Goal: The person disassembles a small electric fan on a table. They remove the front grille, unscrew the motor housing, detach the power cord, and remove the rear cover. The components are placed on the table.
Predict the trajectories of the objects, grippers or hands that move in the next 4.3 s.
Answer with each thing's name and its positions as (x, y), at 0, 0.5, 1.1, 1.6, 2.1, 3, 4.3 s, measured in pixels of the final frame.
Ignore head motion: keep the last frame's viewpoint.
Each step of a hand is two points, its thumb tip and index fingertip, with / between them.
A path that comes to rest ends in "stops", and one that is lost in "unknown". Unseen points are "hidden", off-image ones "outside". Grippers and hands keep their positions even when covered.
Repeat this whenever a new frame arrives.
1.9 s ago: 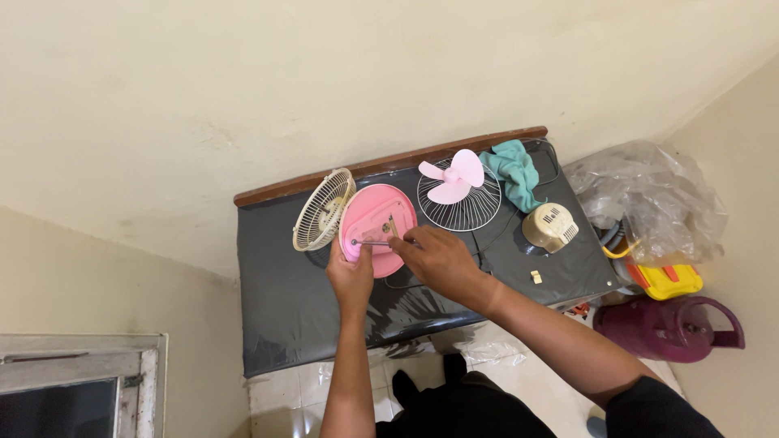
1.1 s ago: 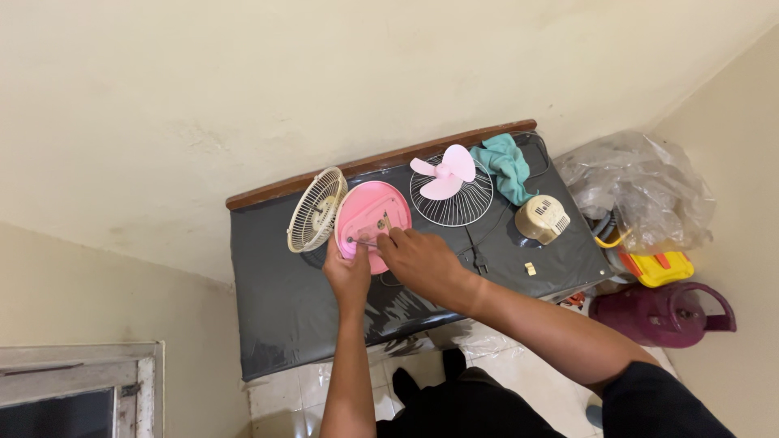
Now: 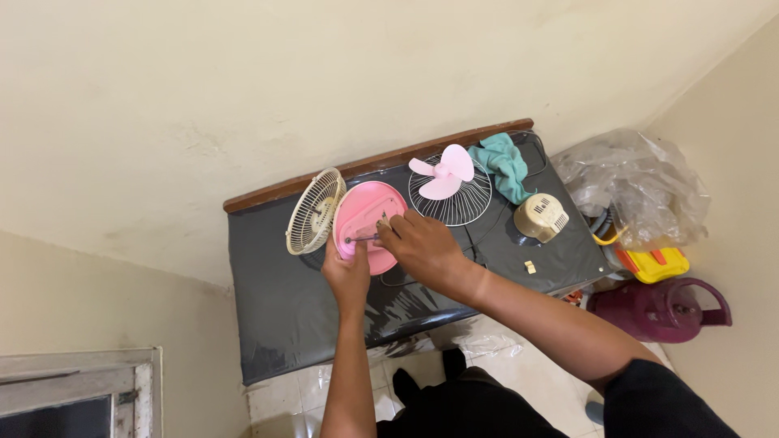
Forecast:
left hand: (361, 239)/(345, 220) (361, 241)/(343, 222) (360, 241)/(343, 223) (360, 242)/(345, 225) (358, 244)/(319, 218) (358, 243)/(327, 218) (359, 242)/(326, 217)
right hand: (388, 246)/(384, 228) (392, 248)/(384, 227) (393, 252)/(387, 238) (386, 254)/(369, 236) (393, 256)/(370, 241) (395, 250)/(384, 234) (393, 248)/(383, 233)

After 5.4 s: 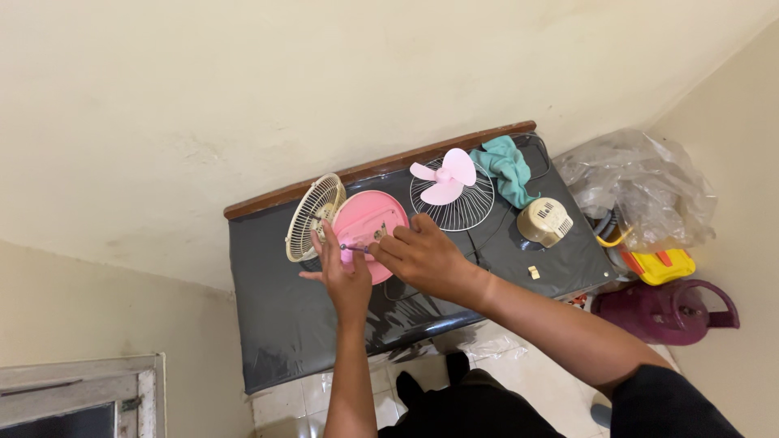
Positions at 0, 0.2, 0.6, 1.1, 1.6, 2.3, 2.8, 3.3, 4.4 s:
right hand: (392, 259)/(373, 245) (385, 259)/(378, 245) (386, 256)/(379, 246) (374, 261)/(388, 246) (388, 261)/(377, 247) (379, 261)/(381, 249) (387, 263)/(379, 252) (376, 265)/(381, 248) (380, 269)/(362, 250)

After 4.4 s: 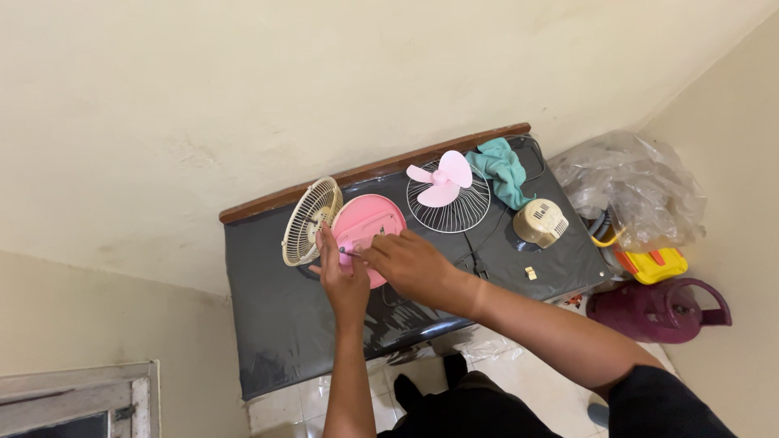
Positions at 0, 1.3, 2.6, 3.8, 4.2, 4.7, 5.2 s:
right hand: (378, 270)/(360, 252) (390, 265)/(367, 250) (381, 265)/(380, 256) (373, 268)/(375, 257) (368, 267)/(379, 256) stops

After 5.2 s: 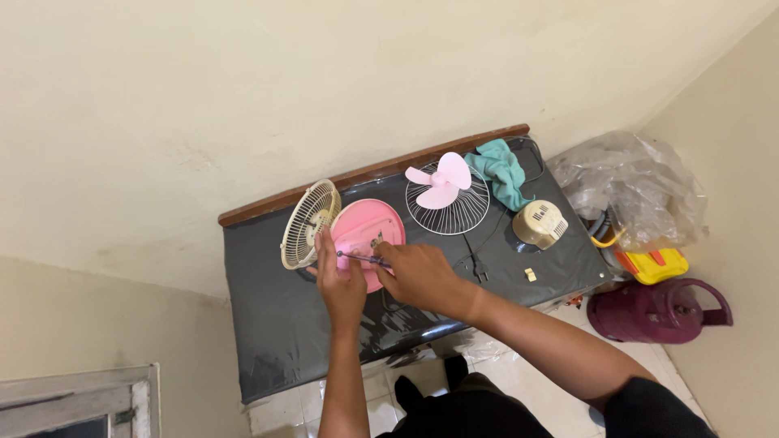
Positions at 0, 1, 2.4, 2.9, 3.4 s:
dark-handled screwdriver: (372, 260) (453, 260) (457, 271) stops
left hand: (352, 255)/(325, 228) (353, 261)/(356, 238) (368, 254)/(342, 234) stops
right hand: (375, 268)/(377, 253) (458, 268)/(458, 255) (500, 261)/(499, 250) (475, 262)/(474, 254) (466, 260)/(465, 256)

